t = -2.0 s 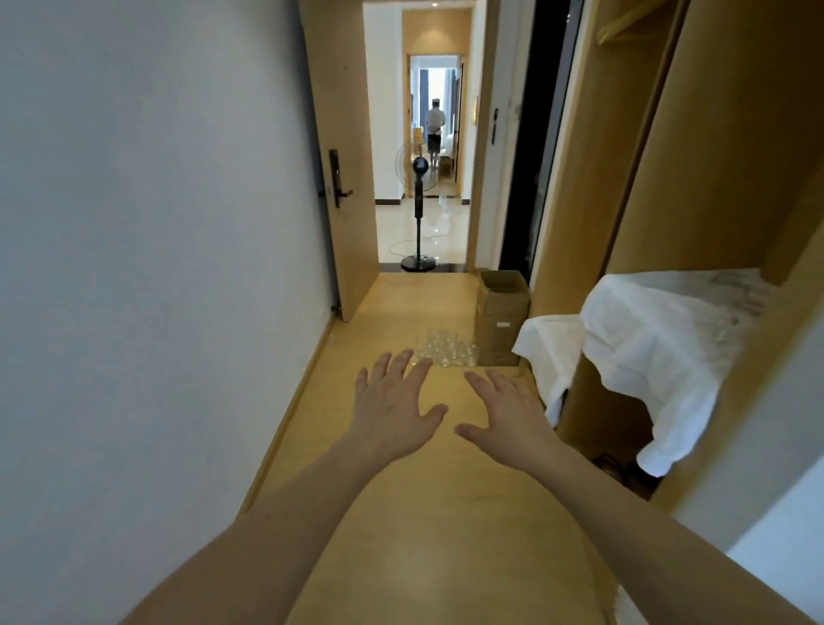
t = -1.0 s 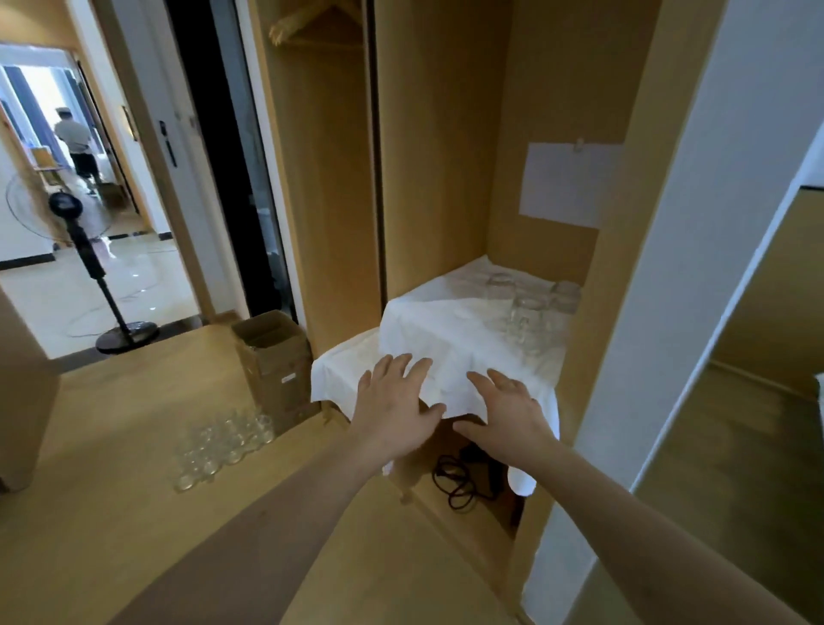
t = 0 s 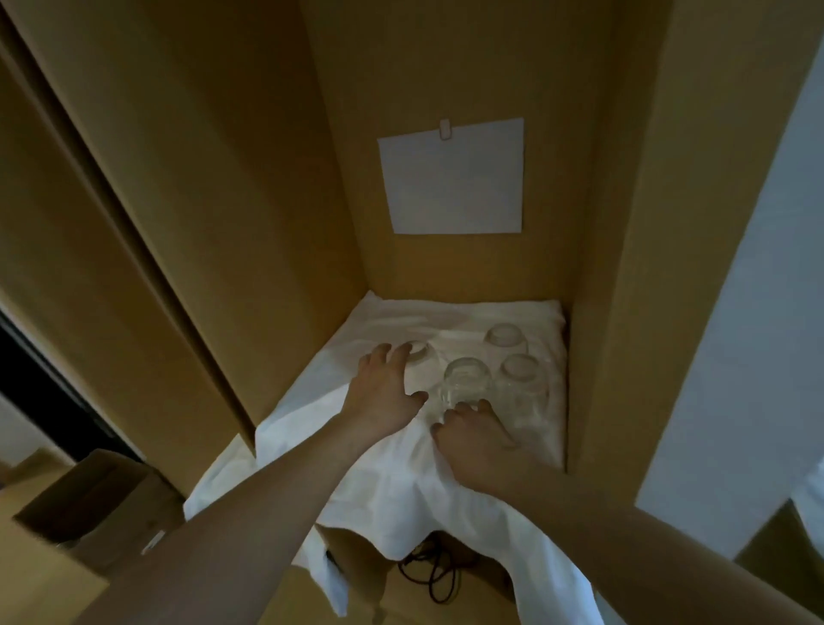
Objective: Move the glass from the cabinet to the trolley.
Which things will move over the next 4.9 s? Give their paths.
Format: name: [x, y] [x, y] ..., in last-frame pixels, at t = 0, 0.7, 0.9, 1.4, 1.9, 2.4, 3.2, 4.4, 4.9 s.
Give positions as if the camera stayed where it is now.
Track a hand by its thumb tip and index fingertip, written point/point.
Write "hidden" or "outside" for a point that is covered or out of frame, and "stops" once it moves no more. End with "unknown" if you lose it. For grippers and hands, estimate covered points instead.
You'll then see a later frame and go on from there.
dimpled glass mug with handle: [467, 387] [470, 406] [470, 405] [440, 414] [478, 443] [466, 402] [403, 331] [440, 390] outside
tall clear drinking glass: [420, 367] [419, 355] [408, 358] [372, 368] [372, 430] [390, 397] [342, 346] [290, 403] [402, 574]
left hand: [426, 393]/[406, 342] [413, 385]/[429, 344] [406, 390]/[421, 345] [380, 407]/[383, 346] [397, 459]/[379, 406] [400, 426]/[397, 375] [354, 366]/[345, 331] [324, 443]/[298, 374] outside/[442, 506]
right hand: [458, 444]/[449, 436] [462, 398]/[444, 358] [458, 397]/[444, 367] [444, 437]/[429, 380] [455, 475]/[472, 421] [452, 427]/[473, 372] [383, 346]/[405, 309] [393, 441]/[443, 367] outside

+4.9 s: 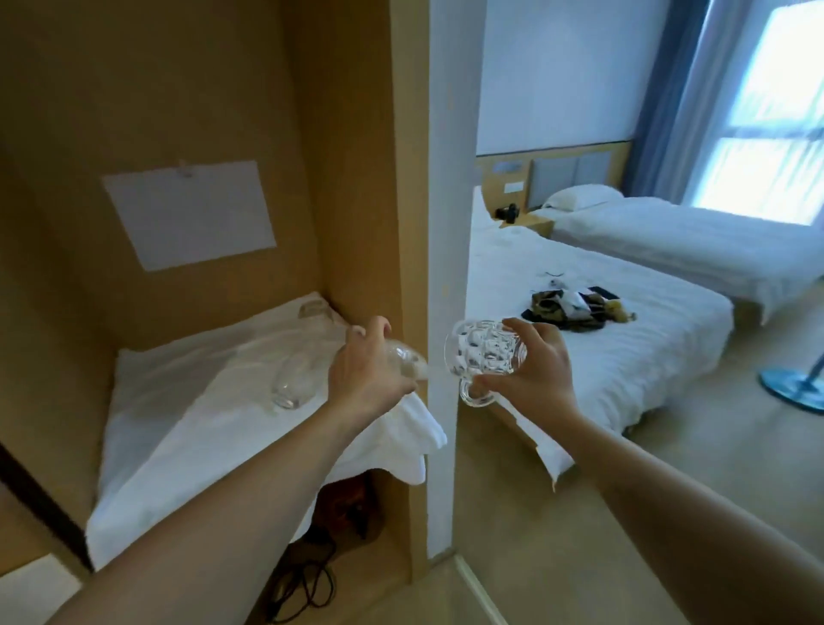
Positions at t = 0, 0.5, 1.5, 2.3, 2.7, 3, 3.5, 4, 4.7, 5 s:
dimpled glass mug with handle: [484, 353] [772, 351] outside outside outside outside outside outside outside outside
tall clear drinking glass: [397, 362] [656, 332] outside outside outside outside outside outside outside outside
left hand: [418, 381]/[392, 331] [682, 356]/[648, 298] outside outside outside outside outside outside outside outside
right hand: [477, 382]/[503, 323] [757, 365]/[821, 337] outside outside outside outside outside outside outside outside

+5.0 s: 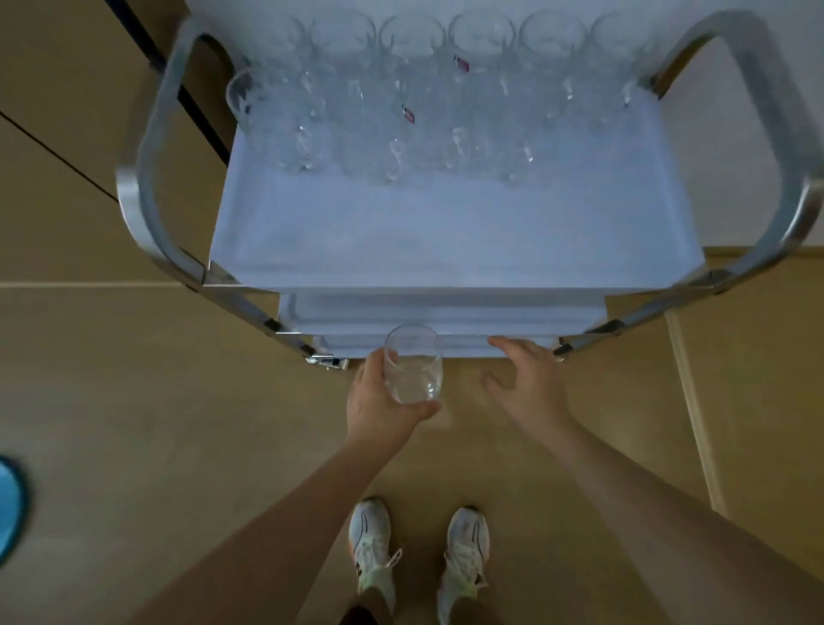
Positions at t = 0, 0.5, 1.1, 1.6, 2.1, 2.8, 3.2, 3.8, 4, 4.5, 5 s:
tall clear drinking glass: [413, 365] [411, 316] [441, 269] [502, 266] [563, 221] [565, 185] hidden hidden hidden hidden hidden
left hand: [439, 403]/[400, 358] [433, 344]/[402, 312] [455, 293]/[428, 257] [501, 301]/[486, 247] [507, 290]/[507, 270] [508, 291]/[507, 272] [508, 289]/[503, 271] [582, 399]/[577, 359] outside/[815, 346] unknown
right hand: [480, 376]/[490, 344] [448, 336]/[463, 312] [464, 282]/[471, 268] [497, 278]/[517, 259] [559, 221]/[586, 212] [561, 184]/[590, 174] [533, 257]/[563, 236] [619, 408]/[662, 382] outside unknown

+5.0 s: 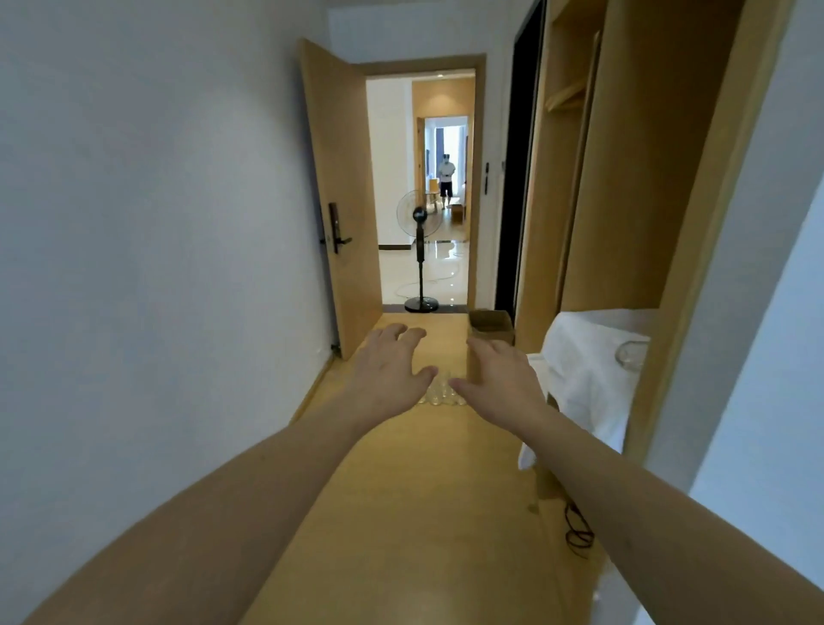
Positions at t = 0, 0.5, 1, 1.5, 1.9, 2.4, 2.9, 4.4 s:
tall clear drinking glass: [632, 356] [632, 356] [632, 356] [632, 349] [632, 344] [647, 345] [655, 359] [570, 326]
tall clear drinking glass: hidden hidden [715, 351] [715, 351] [715, 351] [715, 351] [722, 347] [591, 297]
left hand: [436, 365]/[421, 329] [487, 316]/[485, 302] [541, 312]/[544, 295] [589, 307]/[597, 292] [638, 309]/[652, 298] [691, 318]/[712, 311] [699, 356]/[739, 346] [576, 292]/[609, 305]
right hand: [446, 376]/[466, 338] [499, 340]/[521, 321] [554, 335]/[577, 322] [607, 352]/[626, 327] [620, 344]/[643, 335] [644, 352]/[660, 329] [632, 361]/[675, 349] [573, 301]/[577, 311]

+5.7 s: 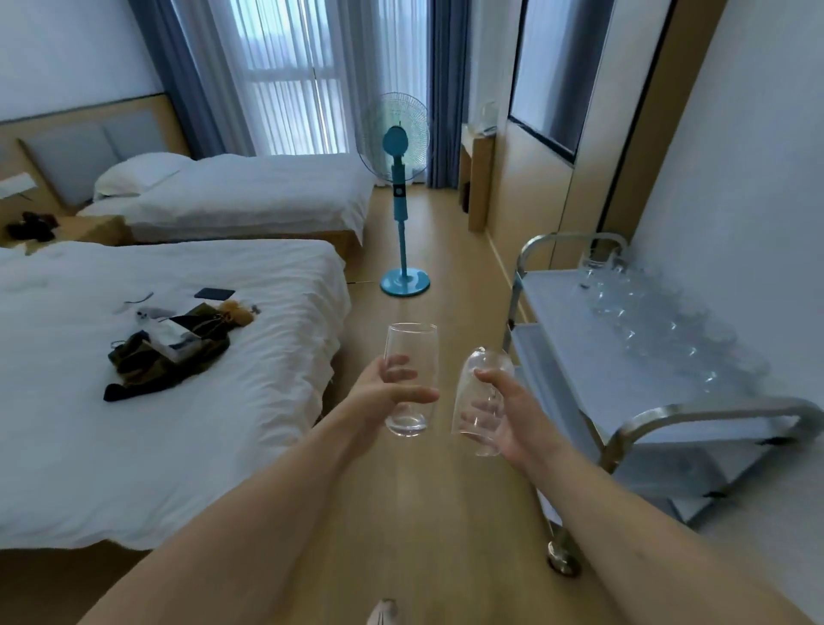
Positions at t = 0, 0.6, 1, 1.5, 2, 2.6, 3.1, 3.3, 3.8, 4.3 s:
tall clear drinking glass: [482, 401] [472, 325] [492, 311] [499, 300] [490, 318] [521, 357] [549, 378] [555, 382] [565, 368] [572, 366]
tall clear drinking glass: [411, 379] [434, 301] [462, 288] [479, 282] [481, 301] [512, 339] [546, 352] [553, 356] [556, 350] [548, 332]
left hand: [438, 399]/[413, 360] [445, 304]/[439, 295] [473, 288]/[467, 286] [487, 277]/[485, 283] [480, 299]/[486, 303] [510, 341]/[519, 339] [542, 362]/[554, 350] [548, 367]/[560, 354] [549, 365]/[562, 347] [546, 345]/[549, 326]
right hand: [471, 377]/[478, 379] [462, 306]/[483, 320] [485, 292]/[498, 315] [497, 289]/[511, 307] [485, 314]/[505, 327] [524, 343]/[534, 367] [549, 370]/[558, 377] [553, 374]/[565, 382] [560, 361]/[591, 364] [557, 361]/[588, 368]

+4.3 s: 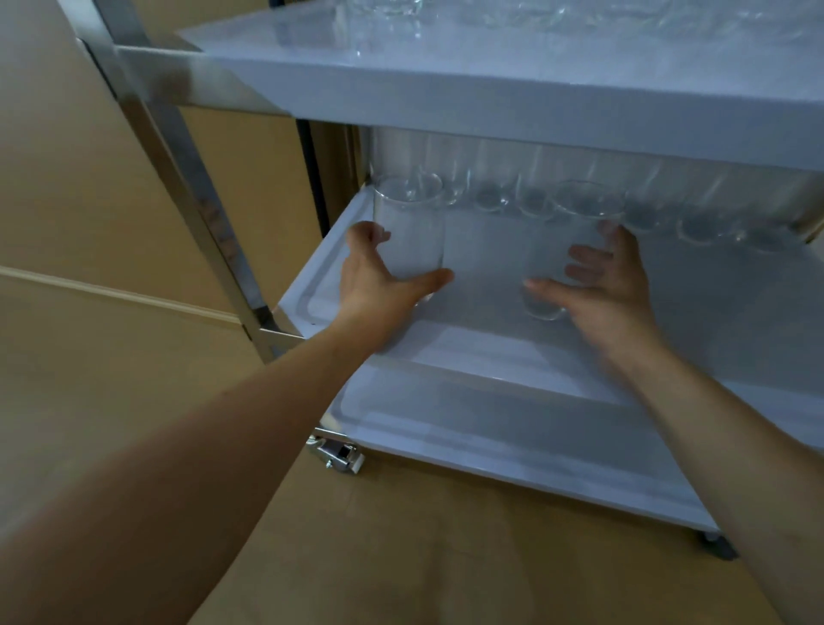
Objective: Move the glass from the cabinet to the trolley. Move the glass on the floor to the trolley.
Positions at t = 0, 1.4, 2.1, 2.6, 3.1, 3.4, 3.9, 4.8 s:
tall clear drinking glass: [570, 251] [450, 180] [440, 186] hidden hidden hidden hidden hidden
tall clear drinking glass: [409, 238] [384, 175] [384, 178] hidden hidden hidden hidden hidden
left hand: [446, 270]/[385, 229] [398, 228]/[354, 188] [398, 229]/[359, 203] [430, 319]/[388, 275] unknown
right hand: [523, 278]/[592, 224] [417, 224]/[462, 194] [431, 255]/[483, 208] [456, 355]/[489, 308] unknown

